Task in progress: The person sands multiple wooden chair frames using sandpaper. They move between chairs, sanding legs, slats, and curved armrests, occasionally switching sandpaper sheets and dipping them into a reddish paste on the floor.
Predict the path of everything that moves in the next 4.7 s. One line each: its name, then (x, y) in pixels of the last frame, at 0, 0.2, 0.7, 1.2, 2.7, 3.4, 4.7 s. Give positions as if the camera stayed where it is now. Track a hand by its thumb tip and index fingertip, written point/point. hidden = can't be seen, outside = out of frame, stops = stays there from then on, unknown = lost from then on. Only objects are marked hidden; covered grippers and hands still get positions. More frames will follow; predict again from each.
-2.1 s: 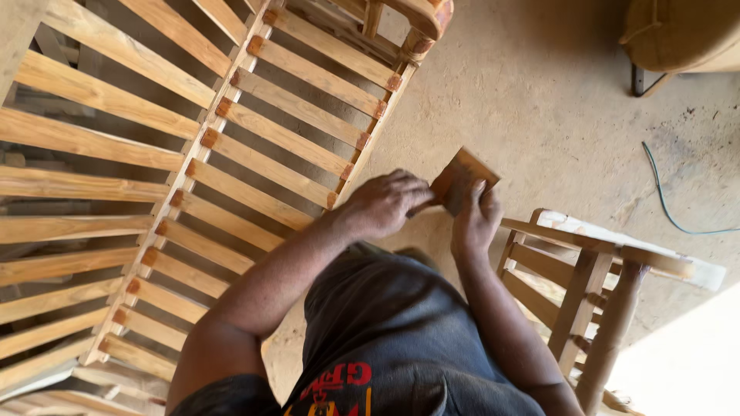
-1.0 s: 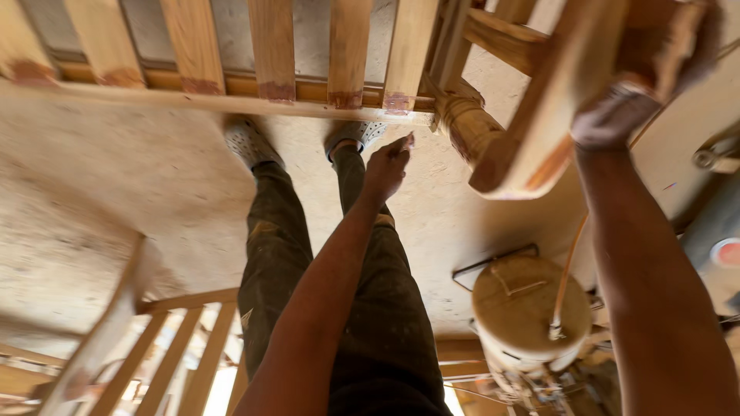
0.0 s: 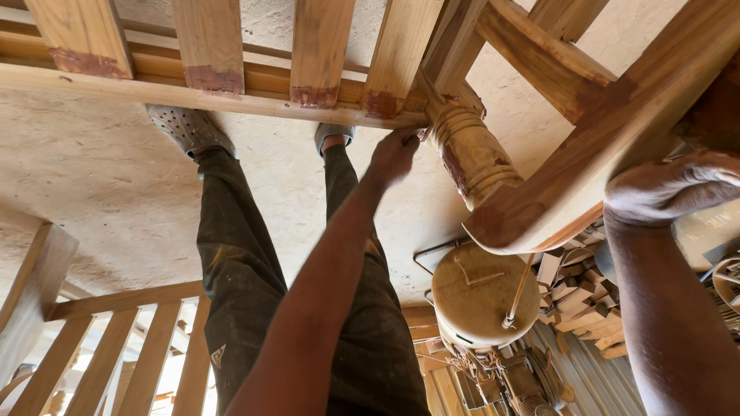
wide putty-stained scraper plate: (715, 116) (716, 111) (717, 112) (719, 105) (724, 90) (722, 93) (719, 97)
small thin putty scraper blade: (419, 135) (401, 138) (422, 129) (403, 134) (410, 133) (407, 131) (409, 119)
left hand: (424, 131)/(426, 121) (414, 128)/(416, 117) (428, 119)/(431, 100) (414, 118)/(422, 108) (423, 124)/(422, 124) (412, 122)/(415, 111) (414, 119)/(419, 99)
right hand: (704, 102)/(712, 101) (701, 107)/(708, 104) (699, 100)/(711, 93) (701, 99)/(717, 88) (700, 99)/(730, 74) (695, 98)/(732, 68) (685, 92)/(733, 49)

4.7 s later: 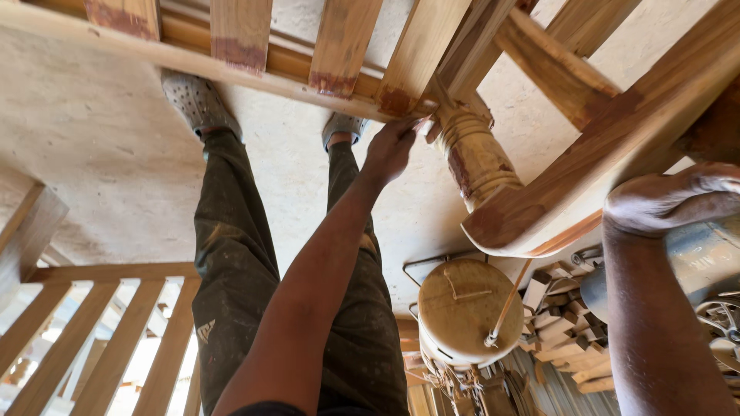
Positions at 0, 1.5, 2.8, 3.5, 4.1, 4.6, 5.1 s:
wide putty-stained scraper plate: (715, 129) (190, 221) hidden hidden hidden hidden hidden
small thin putty scraper blade: (419, 122) outside hidden hidden hidden hidden hidden
left hand: (423, 123)/(430, 105) outside unknown
right hand: (683, 121)/(730, 87) (249, 258)/(188, 189) unknown

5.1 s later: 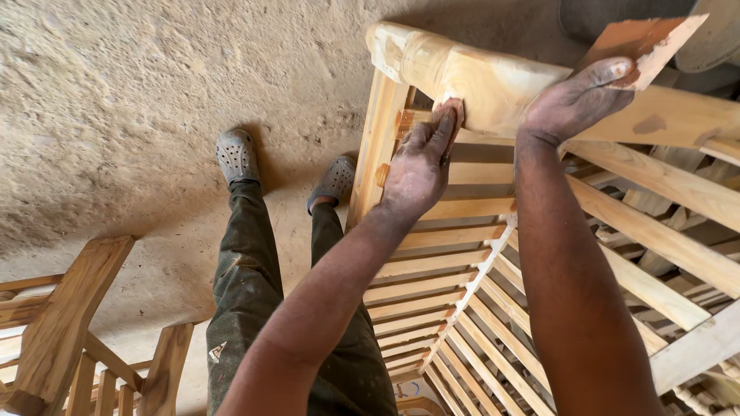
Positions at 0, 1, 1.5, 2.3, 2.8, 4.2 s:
small thin putty scraper blade: (451, 116) (450, 117) (452, 116) (430, 128) (450, 110) (477, 129)
left hand: (441, 149)/(453, 109) (434, 139)/(452, 116) (437, 144)/(456, 111) (422, 128)/(437, 114) (441, 131)/(456, 104) (469, 152)/(472, 133)
right hand: (649, 44)/(667, 38) (649, 49)/(672, 37) (649, 50)/(668, 45) (649, 47)/(677, 35) (649, 49)/(669, 36) (651, 34)/(675, 25)

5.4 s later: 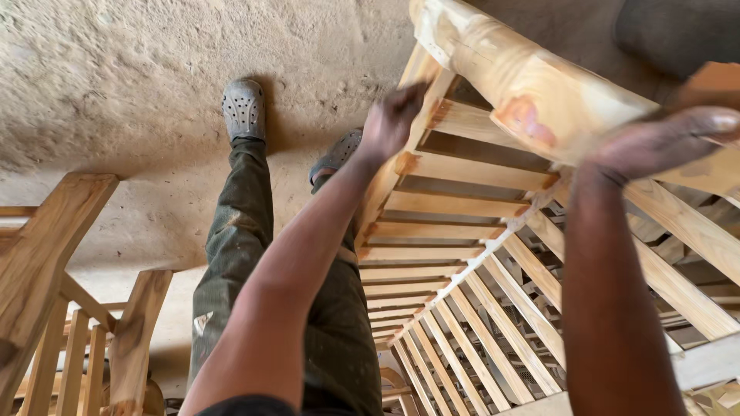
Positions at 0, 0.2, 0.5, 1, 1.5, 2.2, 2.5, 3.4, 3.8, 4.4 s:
wide putty-stained scraper plate: (711, 92) (708, 118) (703, 149) (715, 138) (710, 136) (680, 110) (606, 141) (417, 221) (456, 205) (466, 138)
small thin putty scraper blade: (416, 90) (445, 47) (456, 53) (455, 39) (458, 48) (395, 128) (353, 172) (404, 223) (333, 197) (273, 220)
left hand: (427, 89)/(432, 72) (459, 35)/(467, 7) (463, 61)/(477, 34) (461, 23)/(474, 9) (463, 45)/(473, 43) (402, 129)/(410, 119) (341, 175)/(356, 161) (391, 231)/(422, 219) (337, 199)/(355, 185) (278, 223)/(284, 205)
right hand: outside outside/(738, 82) outside/(721, 104) outside/(730, 109) outside/(726, 108) (726, 123)/(693, 90) (637, 197)/(632, 161) (423, 231)/(413, 210) (452, 223)/(447, 202) (475, 118)/(482, 104)

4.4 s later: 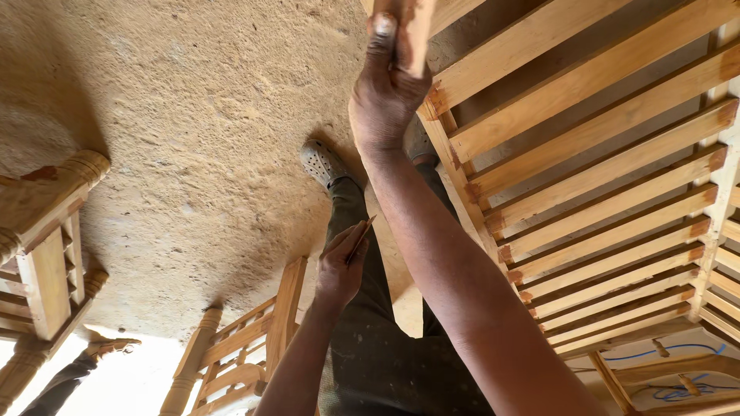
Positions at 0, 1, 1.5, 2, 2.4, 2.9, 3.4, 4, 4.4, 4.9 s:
wide putty-stained scraper plate: (407, 29) (370, 24) (411, 23) (384, 33) (362, 43) (349, 86) (462, 214) (530, 232) (475, 301) (454, 359)
small thin putty scraper blade: (360, 240) (351, 250) (356, 247) (348, 250) (350, 248) (339, 251) (325, 236) (419, 206) (311, 154) (392, 174)
left hand: (365, 241)/(363, 221) (357, 250)/(355, 232) (362, 249)/(360, 230) (354, 252)/(352, 235) (355, 250)/(354, 231) (345, 251)/(343, 234) (338, 241)/(334, 216) (414, 226)/(429, 191) (331, 172)/(330, 146) (419, 198)/(396, 169)
right hand: (384, 1)/outside (366, 2)/outside outside (366, 3)/outside (342, 50)/(337, 33) (348, 100)/(340, 94) (457, 202)/(443, 207) (529, 234)/(518, 218) (477, 301)/(472, 287) (461, 361)/(462, 348)

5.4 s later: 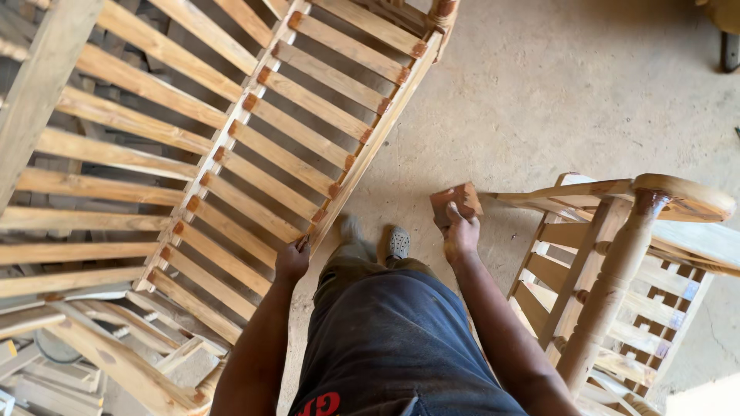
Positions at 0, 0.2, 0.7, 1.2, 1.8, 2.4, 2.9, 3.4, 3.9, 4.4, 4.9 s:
wide putty-stained scraper plate: (456, 205) (482, 217) (527, 154) (574, 88) outside outside outside outside outside outside outside
small thin putty scraper blade: (303, 242) (305, 224) (373, 119) (467, 69) outside outside outside outside outside hidden hidden
left hand: (311, 239)/(307, 234) (317, 221)/(313, 217) (382, 117)/(381, 115) (472, 71)/(470, 67) outside outside outside outside outside (409, 47)/(415, 56) unknown
right hand: (451, 201)/(454, 194) (479, 212)/(483, 206) (522, 153)/(527, 146) (571, 86)/(573, 83) outside outside outside outside outside outside outside

